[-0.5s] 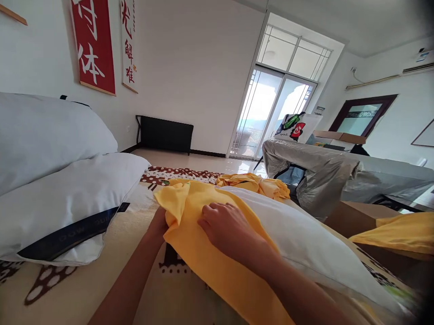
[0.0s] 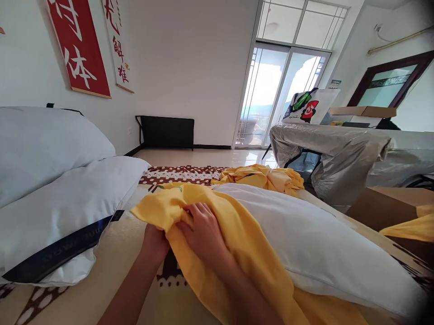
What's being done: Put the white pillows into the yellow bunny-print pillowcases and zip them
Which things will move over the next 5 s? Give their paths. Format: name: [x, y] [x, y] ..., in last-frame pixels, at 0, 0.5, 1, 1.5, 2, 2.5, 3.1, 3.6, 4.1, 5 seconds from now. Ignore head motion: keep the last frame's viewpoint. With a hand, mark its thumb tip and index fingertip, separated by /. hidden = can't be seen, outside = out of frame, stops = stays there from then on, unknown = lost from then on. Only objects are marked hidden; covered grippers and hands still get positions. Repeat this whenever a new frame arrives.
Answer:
yellow bunny-print pillowcase: [217, 246] [225, 251] [226, 256] [226, 260] [222, 263] [223, 259] [227, 254] [223, 255] [226, 261] [226, 262]
right hand: [180, 222]/[180, 215] [195, 212]/[190, 211] [198, 210]/[199, 217] [196, 212]/[191, 218] [185, 221]/[184, 227] [183, 225]/[181, 226] [166, 253]/[171, 249] [172, 243]/[174, 242] [184, 223]/[182, 224] [192, 223]/[193, 235]

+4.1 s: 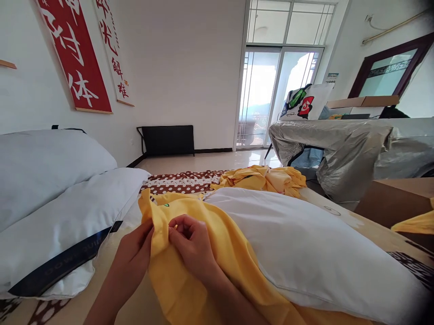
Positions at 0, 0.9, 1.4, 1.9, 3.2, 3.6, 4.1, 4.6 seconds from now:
yellow bunny-print pillowcase: [210, 266] [211, 268] [208, 268] [213, 274] [211, 275] [212, 277] [207, 275] [207, 278]
left hand: [163, 232]/[162, 238] [165, 231]/[166, 224] [156, 228]/[158, 224] [170, 238]/[177, 239] [176, 244]/[186, 240] [175, 244]/[187, 239] [176, 254]/[170, 273] [176, 241]/[174, 247]
right hand: [168, 230]/[168, 232] [177, 230]/[179, 242] [177, 245]/[184, 252] [181, 229]/[178, 239] [195, 231]/[194, 247] [193, 237]/[197, 243] [190, 226]/[187, 225] [185, 223]/[179, 225]

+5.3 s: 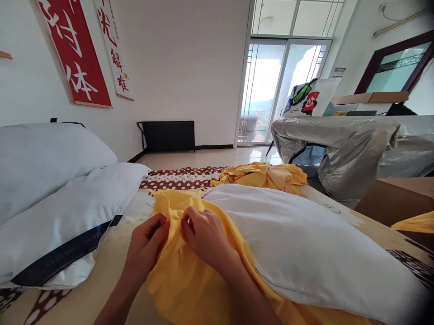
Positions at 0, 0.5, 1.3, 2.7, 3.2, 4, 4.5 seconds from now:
left hand: [171, 225]/[167, 233] [173, 229]/[177, 230] [165, 228]/[163, 242] [170, 223]/[167, 234] [171, 230]/[172, 237] [168, 228]/[166, 237] [156, 229]/[159, 243]
right hand: [185, 219]/[186, 224] [177, 228]/[177, 231] [181, 242]/[182, 242] [188, 221]/[185, 228] [173, 238]/[184, 247] [174, 227]/[180, 230] [168, 235]/[175, 239]

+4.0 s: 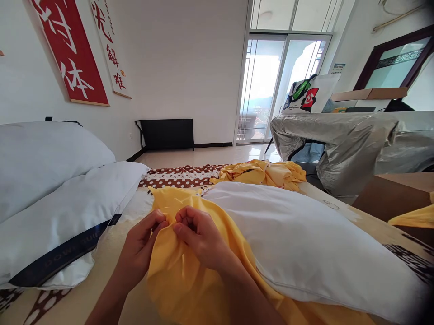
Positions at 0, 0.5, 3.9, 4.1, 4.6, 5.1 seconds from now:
yellow bunny-print pillowcase: [203, 273] [202, 273] hidden hidden [173, 275] [167, 266]
white pillow: [300, 238] [300, 238] hidden hidden [263, 282] [267, 268]
left hand: [167, 226]/[165, 235] [154, 228]/[158, 241] unknown
right hand: [173, 226]/[178, 229] [167, 233]/[174, 237] unknown

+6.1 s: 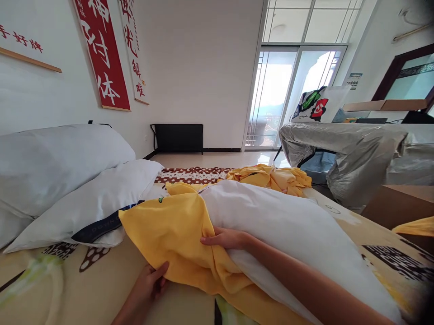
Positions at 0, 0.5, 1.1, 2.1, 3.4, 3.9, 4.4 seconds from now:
yellow bunny-print pillowcase: [190, 244] [185, 243] [182, 245] [185, 247] [211, 243] [200, 245] [208, 241]
white pillow: [288, 239] [286, 239] [286, 240] hidden [294, 232] [285, 236] [293, 238]
left hand: [172, 260]/[163, 282] [180, 256]/[179, 247] [181, 253]/[180, 244] [172, 253]/[167, 245] [152, 202]/[152, 195] unknown
right hand: [200, 242]/[192, 242] [194, 254]/[188, 258] [181, 253]/[179, 255] unknown

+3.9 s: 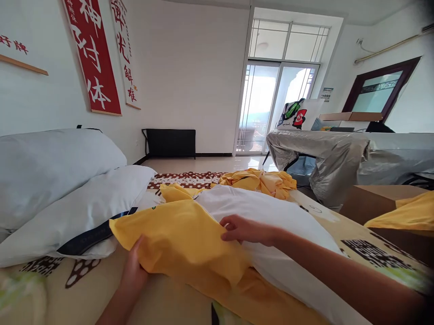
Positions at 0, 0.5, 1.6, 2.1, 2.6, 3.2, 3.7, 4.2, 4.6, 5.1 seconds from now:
yellow bunny-print pillowcase: [197, 248] [204, 245] [205, 247] [202, 247] [201, 252] [198, 250] [192, 246] [189, 245] [184, 252] [183, 248]
white pillow: [275, 235] [281, 236] [288, 237] [286, 237] [285, 243] [284, 243] [284, 242] [284, 241] [280, 242] [281, 243]
right hand: [221, 239]/[220, 234] [226, 220]/[222, 222] [223, 225]/[219, 226] [220, 240]/[216, 239] [220, 236]/[217, 236] [218, 237]/[210, 238] [216, 266]/[205, 255] [209, 258]/[199, 256] [202, 262]/[192, 262] [201, 269]/[190, 272]

